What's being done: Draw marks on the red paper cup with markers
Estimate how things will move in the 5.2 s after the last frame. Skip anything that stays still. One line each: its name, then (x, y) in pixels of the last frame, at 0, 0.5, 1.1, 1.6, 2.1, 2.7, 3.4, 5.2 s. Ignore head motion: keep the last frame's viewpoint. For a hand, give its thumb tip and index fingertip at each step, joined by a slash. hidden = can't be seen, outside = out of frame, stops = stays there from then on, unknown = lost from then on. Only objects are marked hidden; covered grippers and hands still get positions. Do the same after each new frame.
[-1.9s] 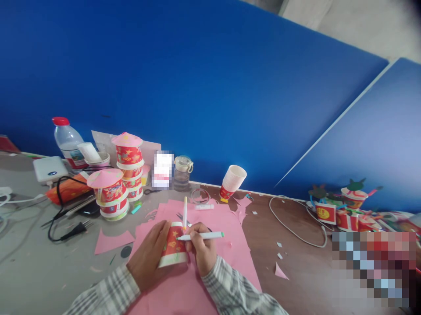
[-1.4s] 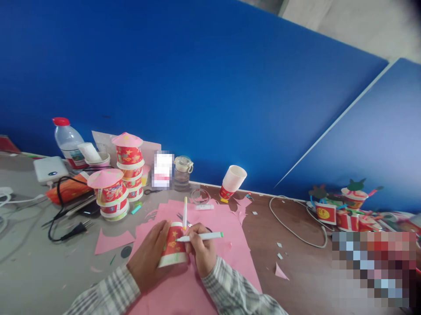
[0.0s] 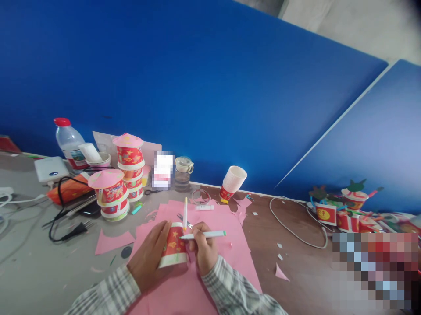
white marker with green end: (204, 234) (203, 235) (206, 234) (207, 236) (203, 240) (200, 245) (200, 237) (205, 234)
right hand: (196, 229)/(194, 235) (194, 230)/(192, 237) (200, 227)/(193, 229) (199, 228)/(194, 224) unknown

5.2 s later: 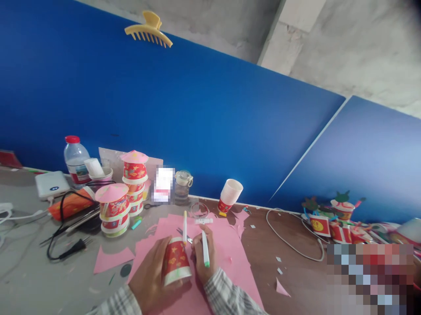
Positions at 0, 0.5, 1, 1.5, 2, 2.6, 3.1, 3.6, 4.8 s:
white marker with green end: (205, 248) (205, 248) (206, 249) (209, 251) (212, 256) (203, 255) (217, 226) (218, 222) (182, 267)
yellow marker cap: (222, 214) (222, 214) (222, 214) (222, 214) (222, 214) (222, 214) hidden hidden (170, 260)
left hand: (186, 280)/(176, 238) (185, 279)/(174, 236) (185, 291)/(175, 239) (186, 288)/(177, 240) (186, 284)/(179, 239) (183, 294)/(175, 240) (180, 300)/(174, 239) (174, 280)/(175, 239) (169, 266)/(171, 252)
right hand: (197, 238)/(200, 226) (197, 238)/(199, 227) (197, 240)/(199, 228) (200, 240)/(200, 227) (203, 248)/(197, 237) (194, 242)/(191, 230) (211, 223)/(212, 212) (221, 226)/(216, 208) (171, 261)/(172, 247)

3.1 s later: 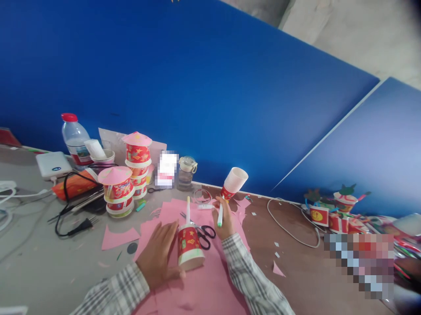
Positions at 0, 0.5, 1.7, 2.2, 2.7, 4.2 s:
white marker with green end: (221, 213) (220, 209) (189, 250) (210, 228) (204, 237) hidden
left hand: (185, 277)/(179, 222) (179, 260)/(179, 222) (175, 248)/(177, 235) (170, 242)/(174, 233) (171, 243)/(177, 236) (194, 265)/(183, 224)
right hand: (215, 210)/(217, 199) (223, 212)/(219, 195) (177, 243)/(178, 231) (203, 222)/(193, 227) (191, 232)/(184, 237) (184, 216)/(184, 209)

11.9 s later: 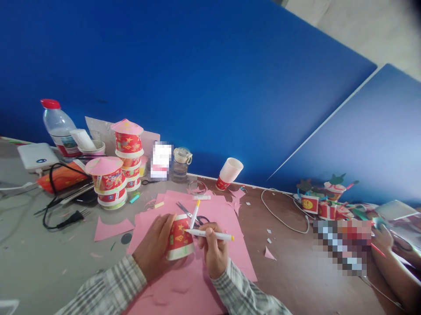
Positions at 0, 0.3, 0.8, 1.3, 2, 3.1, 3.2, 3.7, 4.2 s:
white marker with yellow end: (210, 234) (211, 235) (210, 233) (215, 236) (215, 242) stops
right hand: (211, 229)/(201, 233) (211, 228)/(201, 233) (211, 227)/(202, 233) (216, 230)/(206, 236) (212, 236)/(206, 242) (208, 237)/(204, 243) (208, 237)/(204, 243) (208, 236)/(204, 242) (208, 238)/(204, 245)

